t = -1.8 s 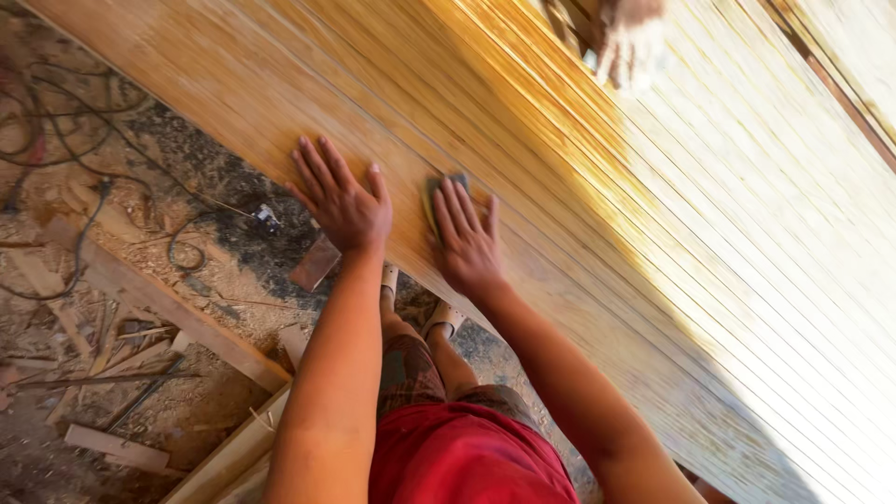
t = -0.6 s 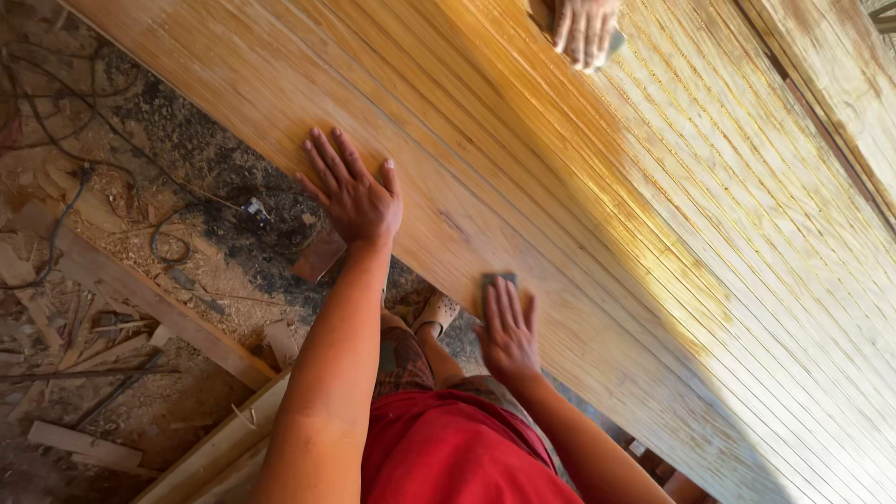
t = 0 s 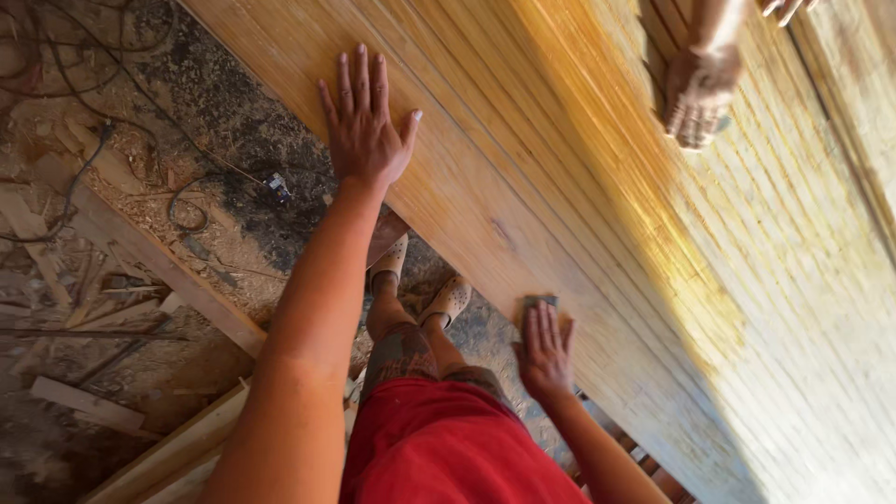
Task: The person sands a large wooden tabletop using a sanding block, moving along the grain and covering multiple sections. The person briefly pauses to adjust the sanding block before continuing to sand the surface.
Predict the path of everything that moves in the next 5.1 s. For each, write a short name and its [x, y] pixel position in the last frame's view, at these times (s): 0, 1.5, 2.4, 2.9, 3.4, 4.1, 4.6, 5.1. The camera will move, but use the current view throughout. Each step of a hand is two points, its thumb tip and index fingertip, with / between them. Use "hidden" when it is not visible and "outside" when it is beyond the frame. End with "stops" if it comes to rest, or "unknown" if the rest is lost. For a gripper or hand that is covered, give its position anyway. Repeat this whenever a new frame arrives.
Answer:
dark gray sandpaper block: [539, 311] [579, 287] [678, 336] [648, 347] [580, 283] [608, 311] [562, 299] [536, 285]
left hand: [414, 109]/[370, 52] [502, 239]/[478, 193] [498, 243]/[474, 199] [517, 241]/[500, 191] [523, 249]/[506, 198] [488, 214]/[446, 186] [489, 226]/[453, 197] [485, 230]/[455, 202]
right hand: [503, 338]/[525, 299] [549, 298]/[579, 279] [645, 337]/[672, 326] [619, 360]/[634, 334] [558, 313]/[572, 280] [598, 344]/[599, 309] [555, 335]/[554, 299] [527, 317]/[528, 282]

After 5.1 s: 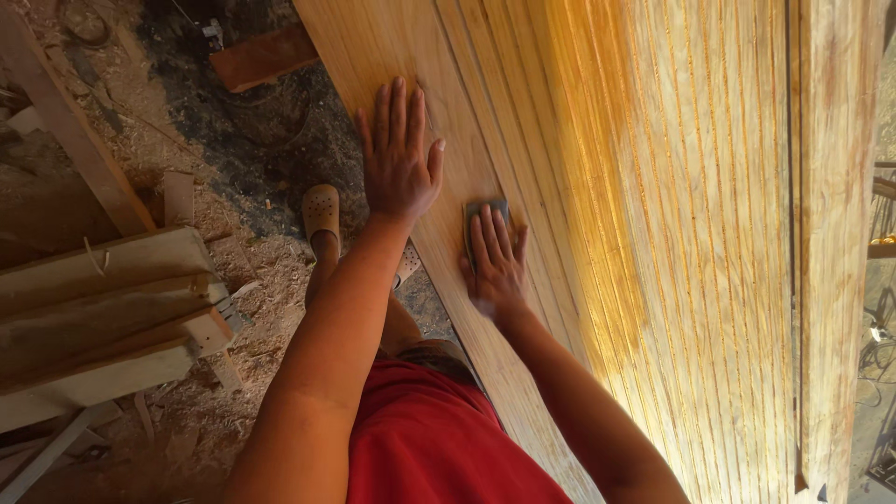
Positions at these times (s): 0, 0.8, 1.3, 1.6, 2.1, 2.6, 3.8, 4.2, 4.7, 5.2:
dark gray sandpaper block: [487, 223] [484, 252] [500, 292] [470, 221] [428, 110] [479, 193] [590, 228] [633, 319] [632, 319] [606, 289]
left hand: [442, 136]/[414, 84] [439, 126]/[410, 75] [448, 122]/[414, 65] [440, 109]/[426, 42] [417, 59]/outside [466, 125]/[456, 44] [511, 78]/[478, 10] [512, 85]/[479, 4] [511, 98]/[495, 22] [512, 133]/[494, 73]
right hand: [464, 254]/[479, 216] [454, 285]/[475, 246] [471, 322]/[490, 286] [447, 264]/[463, 224] [396, 160]/[416, 115] [444, 222]/[472, 190] [554, 253]/[589, 233] [598, 313]/[639, 306] [606, 315]/[640, 311] [566, 303]/[600, 283]

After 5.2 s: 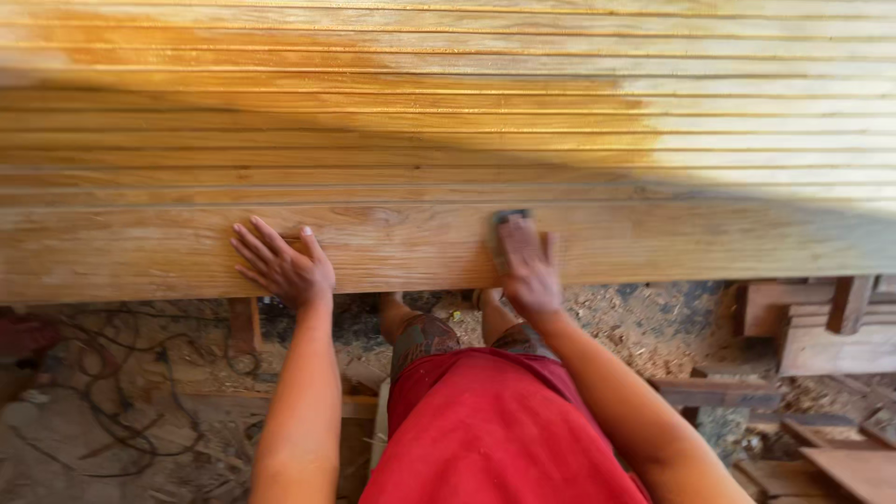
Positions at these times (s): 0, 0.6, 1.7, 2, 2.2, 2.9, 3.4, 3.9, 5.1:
dark gray sandpaper block: [511, 228] [499, 271] [478, 254] [487, 274] [448, 252] [374, 251] [314, 233] [331, 232] [349, 219]
left hand: [304, 232]/[248, 223] [460, 293]/[444, 248] [408, 278]/[374, 229] [308, 296]/[271, 266] [204, 292]/[151, 277] [151, 230]/[89, 217] [144, 240]/[85, 229] [145, 238]/[89, 226] [149, 238]/[92, 224]
right hand: [502, 269]/[496, 231] [463, 318]/[499, 267] [428, 301]/[458, 246] [424, 313]/[469, 266] [389, 290]/[437, 244] [379, 280]/[365, 245] [314, 274]/[302, 247] [315, 272]/[341, 218] [341, 245]/[350, 207]

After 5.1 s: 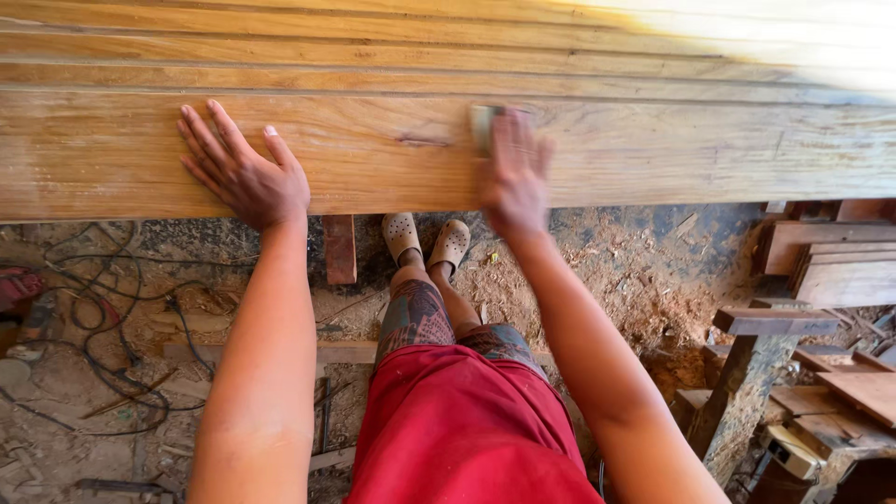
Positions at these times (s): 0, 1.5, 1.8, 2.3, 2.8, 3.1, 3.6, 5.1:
dark gray sandpaper block: [500, 130] [472, 148] [420, 143] [430, 146] [431, 146] [559, 159] [555, 154] [552, 150]
right hand: [485, 161]/[502, 115] [478, 182]/[457, 133] [426, 188]/[413, 136] [429, 183]/[425, 133] [435, 189]/[426, 139] [532, 179]/[546, 136] [529, 177]/[555, 141] [523, 173]/[535, 120]

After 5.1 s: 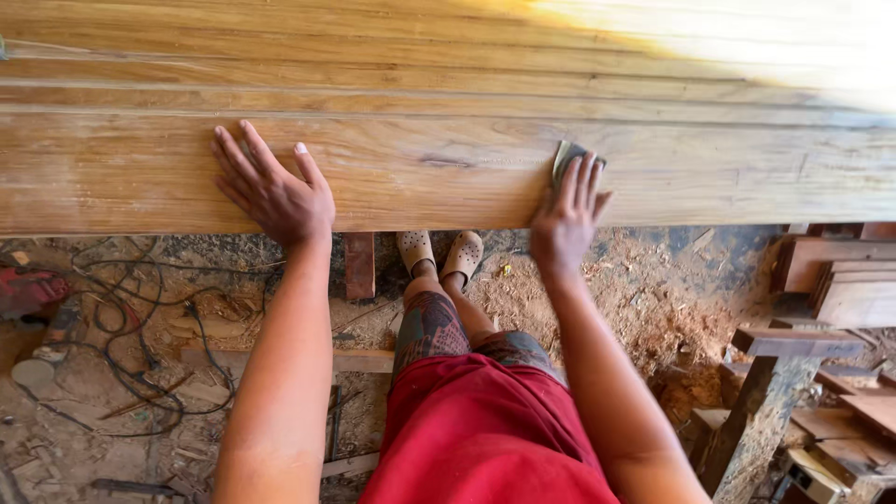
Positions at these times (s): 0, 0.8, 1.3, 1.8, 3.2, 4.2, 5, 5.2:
dark gray sandpaper block: [575, 164] [482, 162] [486, 159] [503, 160] [452, 158] [421, 153] [485, 159] [454, 202]
left hand: [297, 146]/[237, 124] [297, 146]/[236, 123] [295, 145]/[235, 121] [297, 144]/[237, 118] [301, 140]/[240, 117] [304, 136]/[243, 112] [300, 136]/[234, 114] [323, 141]/[258, 113]
right hand: [545, 186]/[560, 134] [496, 205]/[473, 154] [494, 191]/[486, 142] [508, 193]/[495, 145] [471, 196]/[456, 147] [442, 195]/[419, 143] [471, 202]/[480, 147] [454, 241]/[457, 197]

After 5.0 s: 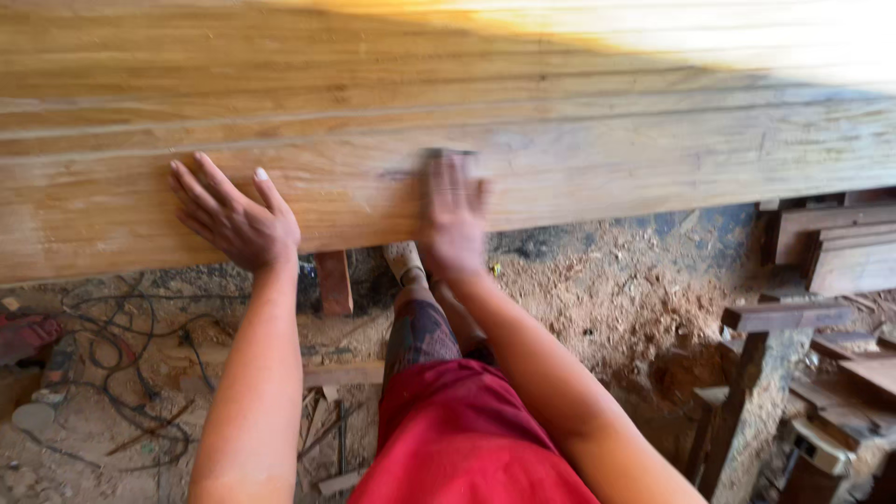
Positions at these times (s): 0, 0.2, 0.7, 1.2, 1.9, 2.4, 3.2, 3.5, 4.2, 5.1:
dark gray sandpaper block: [447, 168] [417, 214] [592, 242] [452, 190] [593, 199] [598, 215] [481, 230] [375, 173] [130, 160] [354, 189]
left hand: [259, 166]/[190, 151] [282, 168]/[213, 147] [519, 222]/[495, 168] [335, 211]/[278, 173] [190, 189]/[127, 155] [419, 184]/[377, 130] [104, 179]/[24, 154] [25, 149]/outside outside outside
right hand: [438, 212]/[440, 157] [422, 252]/[420, 209] [582, 261]/[601, 226] [448, 219]/[458, 176] [578, 210]/[609, 179] [582, 223]/[611, 190] [453, 250]/[484, 217] [349, 206]/[379, 168] [152, 199]/[87, 133] [333, 206]/[362, 178]

